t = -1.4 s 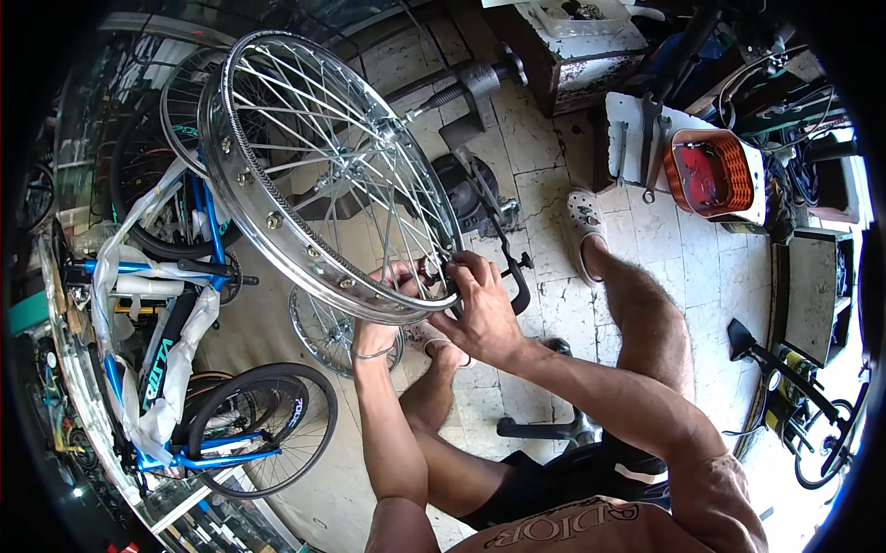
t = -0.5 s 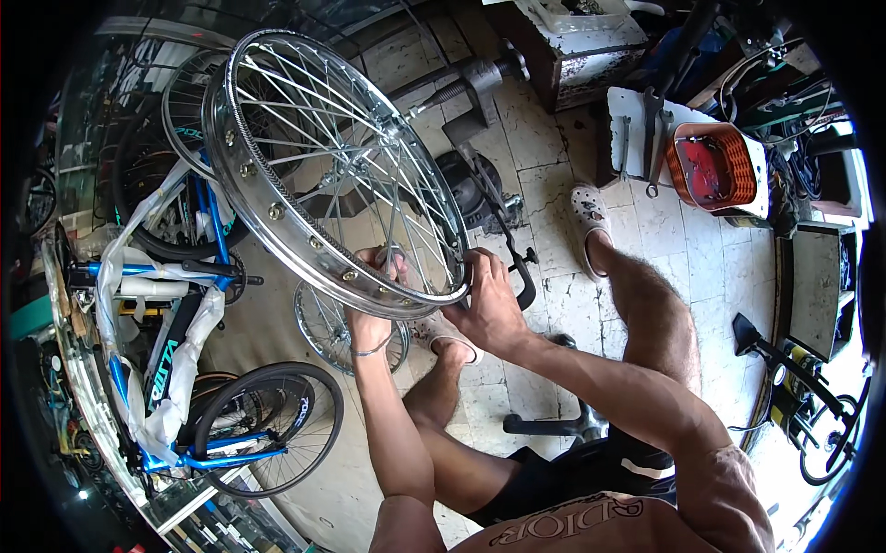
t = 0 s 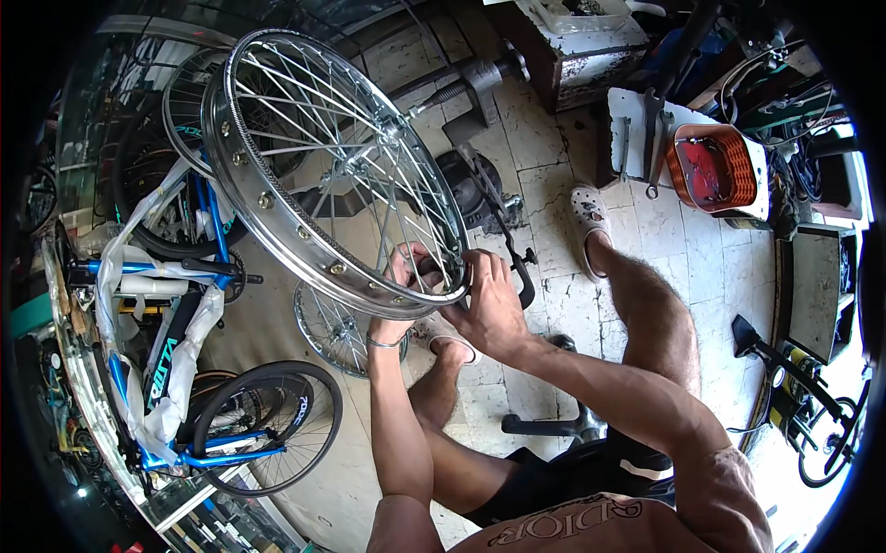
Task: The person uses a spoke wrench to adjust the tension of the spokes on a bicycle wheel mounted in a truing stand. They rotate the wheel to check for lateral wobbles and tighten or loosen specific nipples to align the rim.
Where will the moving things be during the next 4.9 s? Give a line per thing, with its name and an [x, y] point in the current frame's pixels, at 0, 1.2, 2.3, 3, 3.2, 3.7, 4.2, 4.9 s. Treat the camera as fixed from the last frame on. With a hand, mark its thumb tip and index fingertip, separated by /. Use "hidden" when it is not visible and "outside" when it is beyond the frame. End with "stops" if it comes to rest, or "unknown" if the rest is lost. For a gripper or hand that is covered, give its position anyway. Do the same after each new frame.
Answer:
small round metal spoke wrench: [428, 268] [449, 260] stops
left hand: [442, 277]/[428, 251] [441, 271]/[439, 249] [452, 278]/[443, 236] [433, 274]/[426, 263] [440, 275]/[433, 267] [453, 266]/[436, 244] [454, 276]/[448, 247] [443, 269]/[441, 247]
right hand: [452, 304]/[472, 254] [445, 304]/[470, 242] [447, 309]/[469, 253] [444, 311]/[466, 245] [447, 310]/[464, 250] [444, 311]/[470, 253] [444, 314]/[466, 248] [447, 310]/[454, 254]

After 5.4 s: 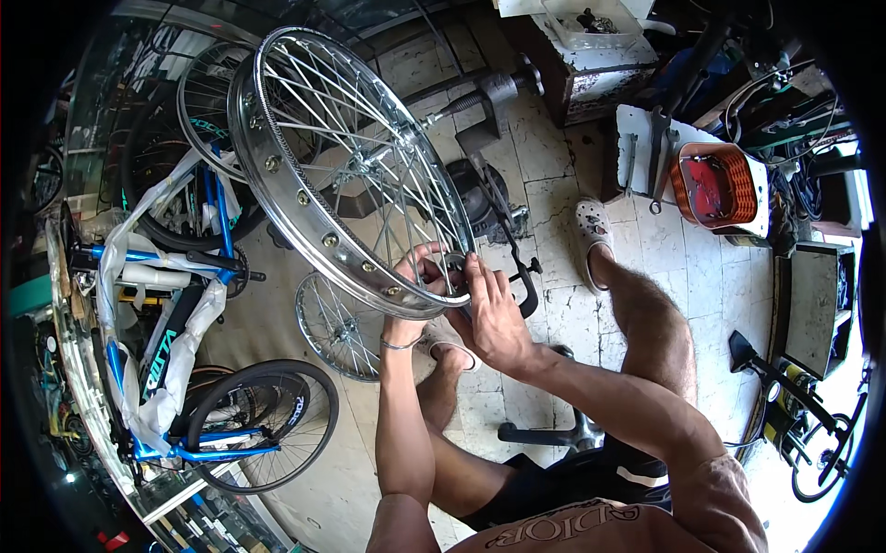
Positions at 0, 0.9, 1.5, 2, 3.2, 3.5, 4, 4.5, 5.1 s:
small round metal spoke wrench: [451, 265] [447, 266] [436, 269] [451, 266] [451, 270] [439, 272] [439, 276] [433, 272] [421, 276]
left hand: [453, 274]/[441, 247] [441, 269]/[433, 252] [447, 270]/[442, 254] [453, 273]/[451, 256] [440, 255]/[458, 254] [431, 283]/[428, 260] [450, 280]/[442, 264] [443, 286]/[436, 249] [436, 272]/[424, 248]
right hand: [450, 313]/[477, 256] [456, 314]/[478, 257] [457, 310]/[476, 256] [456, 311]/[473, 259] [453, 316]/[471, 261] [450, 319]/[465, 258] [450, 320]/[462, 266] [446, 320]/[460, 267] [449, 313]/[464, 261]

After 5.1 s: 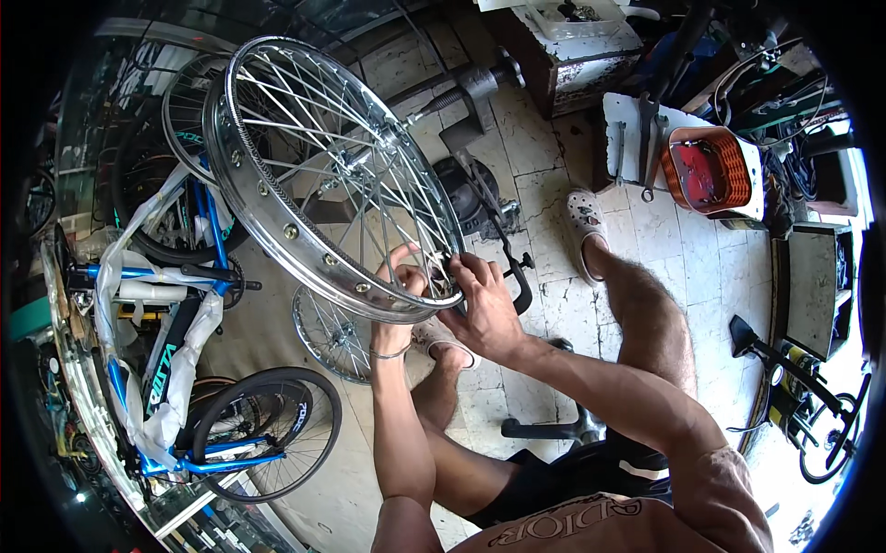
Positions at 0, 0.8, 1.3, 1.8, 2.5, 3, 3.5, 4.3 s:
small round metal spoke wrench: [413, 276] [418, 268] [423, 272] [423, 273] [448, 266] stops
left hand: [427, 272]/[414, 248] [447, 255]/[432, 258] [438, 278]/[438, 266] [427, 269]/[423, 264] [441, 265]/[443, 256] [458, 259]/[451, 243] [444, 268]/[444, 253] [447, 273]/[453, 248]
right hand: [442, 313]/[455, 259] [445, 312]/[457, 258] [436, 322]/[450, 267] [469, 285]/[469, 270] [467, 292]/[467, 251] stops

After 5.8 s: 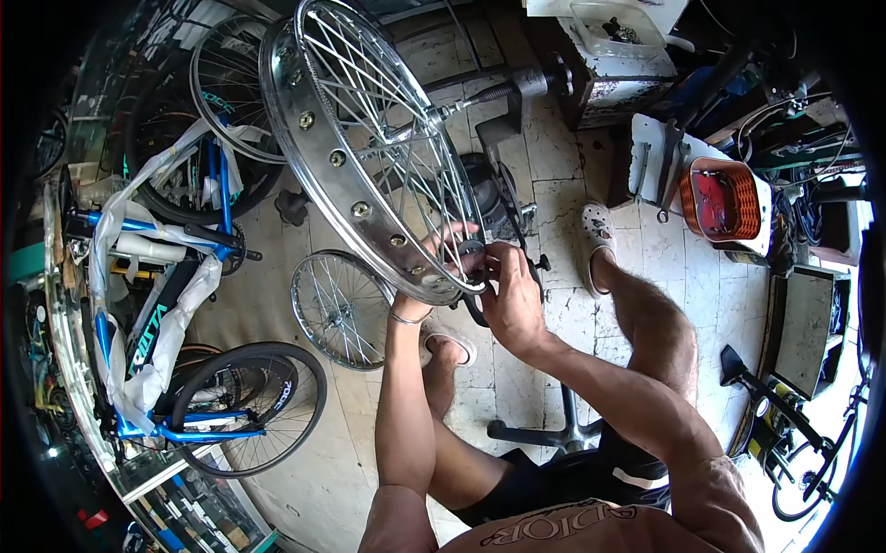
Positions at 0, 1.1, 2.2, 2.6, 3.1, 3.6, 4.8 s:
small round metal spoke wrench: [469, 247] [472, 251] [473, 254] [473, 251] [473, 254] [471, 253] [440, 251]
left hand: [478, 259]/[471, 233] [477, 263]/[469, 239] [464, 266]/[460, 244] [473, 264]/[469, 230] [461, 267]/[457, 244] [472, 267]/[462, 243] [441, 254]/[436, 247]
right hand: [487, 284]/[490, 247] [491, 281]/[486, 247] [488, 286]/[488, 244] [477, 288]/[486, 246] [476, 291]/[487, 241] [477, 294]/[490, 242] [485, 282]/[484, 264]

